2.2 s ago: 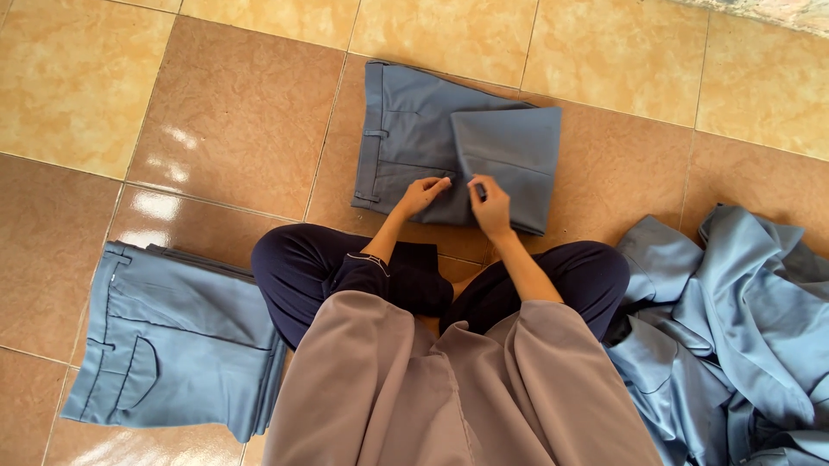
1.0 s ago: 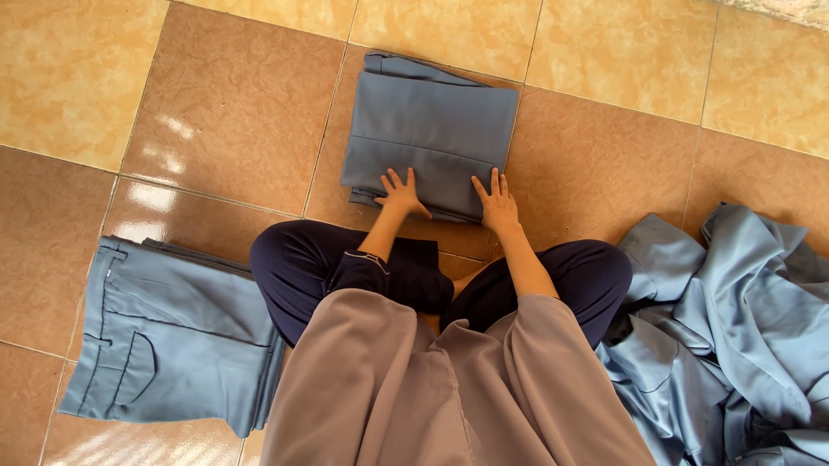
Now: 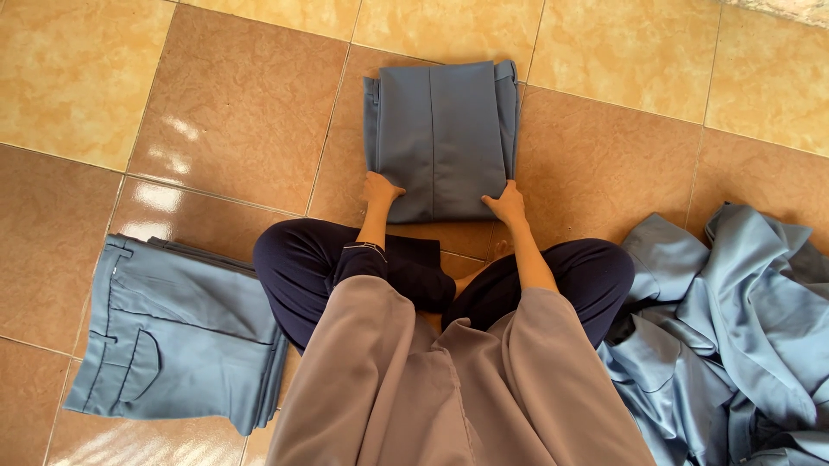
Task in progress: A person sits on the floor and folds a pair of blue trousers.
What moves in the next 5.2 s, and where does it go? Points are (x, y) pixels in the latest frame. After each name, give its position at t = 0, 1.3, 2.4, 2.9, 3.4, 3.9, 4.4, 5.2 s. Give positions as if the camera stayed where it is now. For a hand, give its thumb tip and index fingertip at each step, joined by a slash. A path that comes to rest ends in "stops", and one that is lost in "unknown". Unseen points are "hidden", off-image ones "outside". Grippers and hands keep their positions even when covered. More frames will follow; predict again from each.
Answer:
blue trousers: (440, 140) (444, 141) (441, 148) (444, 149) (443, 150) (502, 113) (466, 151) (459, 149)
left hand: (405, 190)/(374, 178) (403, 186)/(388, 181) (391, 191)/(380, 189) (392, 186)/(368, 173) (453, 189)/(419, 171) (466, 153)/(462, 158) (414, 175)/(396, 175) (389, 174)/(380, 175)
right hand: (482, 197)/(507, 182) (485, 192)/(491, 182) (485, 204)/(491, 194) (493, 192)/(518, 187) (483, 195)/(503, 172) (461, 164)/(460, 138) (406, 211)/(415, 189) (514, 188)/(522, 188)

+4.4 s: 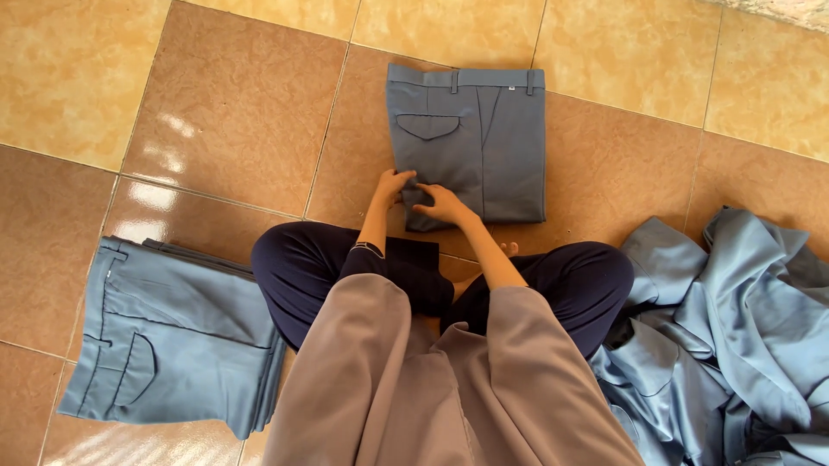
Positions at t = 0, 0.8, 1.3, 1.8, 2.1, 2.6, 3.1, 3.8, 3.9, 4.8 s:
blue trousers: (469, 146) (463, 144) (461, 145) (462, 143) (460, 142) (461, 144) (459, 144) (457, 151) (453, 163) (456, 166)
left hand: (416, 170)/(398, 170) (391, 169)/(381, 170) (387, 163)/(386, 174) (388, 166)/(385, 172) (388, 175)/(380, 184) (379, 191)/(378, 194) (377, 199)/(374, 199) (391, 195)/(381, 183) (386, 206)/(376, 195) (377, 168)/(373, 168)
right hand: (408, 207)/(417, 184) (517, 184)/(526, 183) (515, 182)/(523, 187) (524, 184)/(527, 188) (514, 209)/(522, 207) (521, 214)/(528, 213) (515, 223)/(527, 219) (503, 201)/(514, 195) (501, 214)/(514, 205) (528, 182)/(531, 183)

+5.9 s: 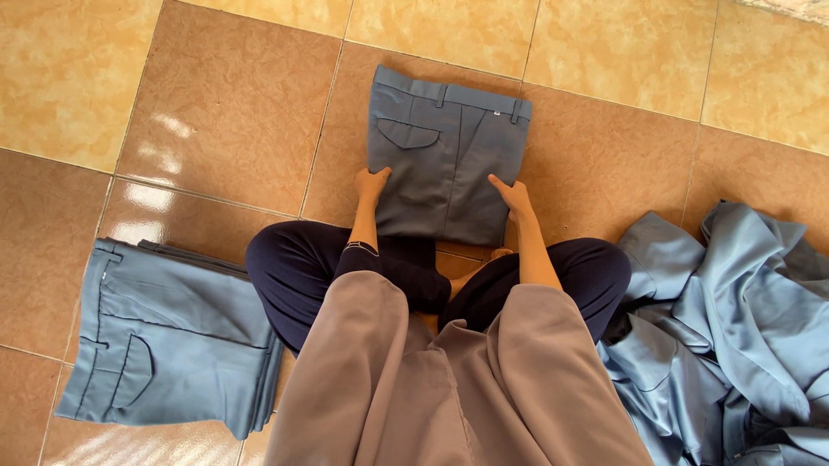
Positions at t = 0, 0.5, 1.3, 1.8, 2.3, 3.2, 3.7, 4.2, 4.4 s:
blue trousers: (447, 158) (448, 161) (419, 172) (270, 228) (131, 344) (191, 334) (190, 332) (198, 325) (203, 325)
left hand: (393, 169)/(375, 170) (394, 148)/(390, 155) (318, 158)/(328, 169) (145, 299)/(167, 288) outside/(54, 458) (220, 400)/(221, 404) (142, 396)/(163, 397) (181, 393)/(189, 392) (226, 396)/(234, 395)
right hand: (487, 173)/(500, 179) (497, 164)/(504, 164) (506, 149)/(513, 134) (355, 153)/(355, 130) (171, 231)/(173, 207) (243, 281)/(248, 262) (213, 264)/(224, 256) (230, 263)/(240, 243) (263, 272)/(260, 244)

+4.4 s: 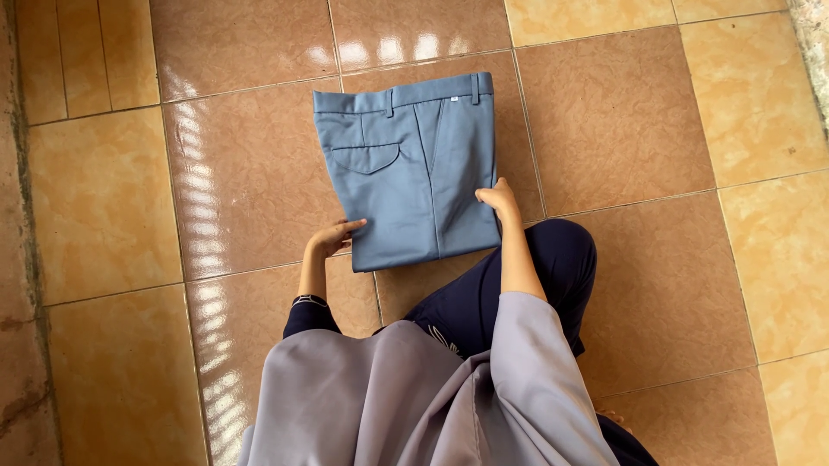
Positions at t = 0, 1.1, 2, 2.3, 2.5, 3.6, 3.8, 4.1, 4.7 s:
left hand: (365, 222)/(357, 221) (338, 208)/(342, 207) (347, 208)/(343, 208) (350, 206)/(350, 210) (353, 205)/(353, 210) (421, 201)/(395, 170) (437, 197)/(415, 159) (492, 186)/(479, 139) (672, 296)/(704, 252)
right hand: (478, 202)/(496, 184) (495, 167)/(499, 167) (492, 176)/(496, 175) (496, 171)/(501, 168) (501, 172)/(505, 169) (441, 192)/(451, 162) (448, 181)/(461, 148) (516, 174)/(544, 139) (722, 329)/(778, 328)

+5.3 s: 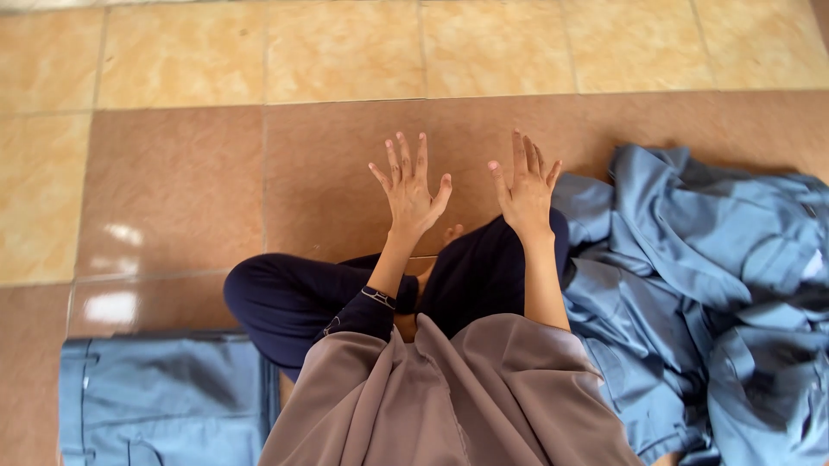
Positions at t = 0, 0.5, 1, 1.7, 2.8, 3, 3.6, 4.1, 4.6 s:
blue trousers: (706, 233) (706, 233) (706, 233) (677, 244) (687, 274) (662, 289) (598, 293) (609, 303) (611, 292)
left hand: (447, 178)/(423, 135) (607, 223)/(612, 174) (615, 290)/(624, 259) (587, 299)/(590, 285) (621, 261)/(592, 235) (593, 287)/(593, 256) (552, 276)/(556, 275) (619, 274)/(612, 241) (594, 281)/(591, 256)
right hand: (491, 164)/(515, 131) (625, 221)/(667, 208) (644, 294)/(679, 300) (600, 294)/(608, 301) (585, 312)/(577, 318) (571, 319)/(573, 327) (623, 306)/(690, 287) (633, 295)/(667, 293) (653, 293)/(685, 285)

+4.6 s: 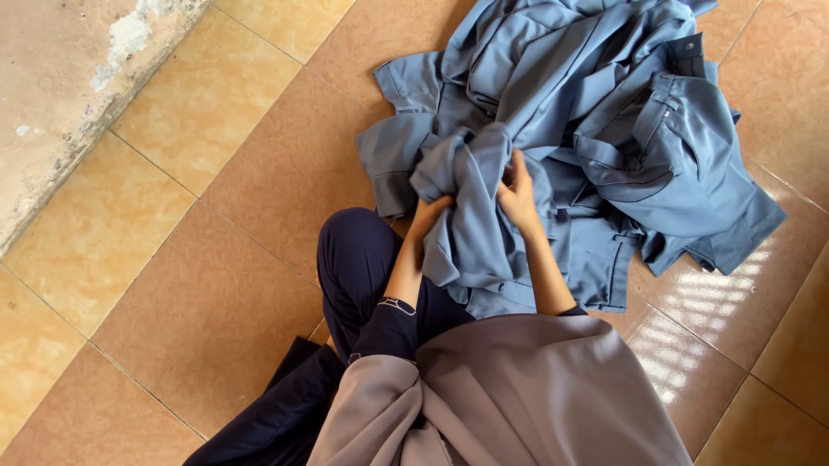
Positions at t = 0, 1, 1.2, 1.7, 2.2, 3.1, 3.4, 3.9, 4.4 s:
blue trousers: (473, 197) (438, 154) (372, 150) (226, 251) (242, 275) (225, 301) (227, 298) (218, 296) (226, 299)
left hand: (458, 200)/(442, 182) (414, 200)/(404, 172) (358, 199)/(341, 178) (232, 290)/(217, 281) (262, 317)/(242, 327) (292, 308)/(254, 307) (263, 307)/(264, 323) (150, 380)/(162, 381) (189, 365)/(162, 380)
right hand: (488, 175)/(500, 147) (429, 209)/(444, 157) (383, 208)/(390, 157) (259, 251)/(246, 216) (303, 260)/(282, 231) (266, 329)/(255, 329) (234, 257)/(235, 253) (269, 214)/(262, 209) (280, 245)/(262, 225)

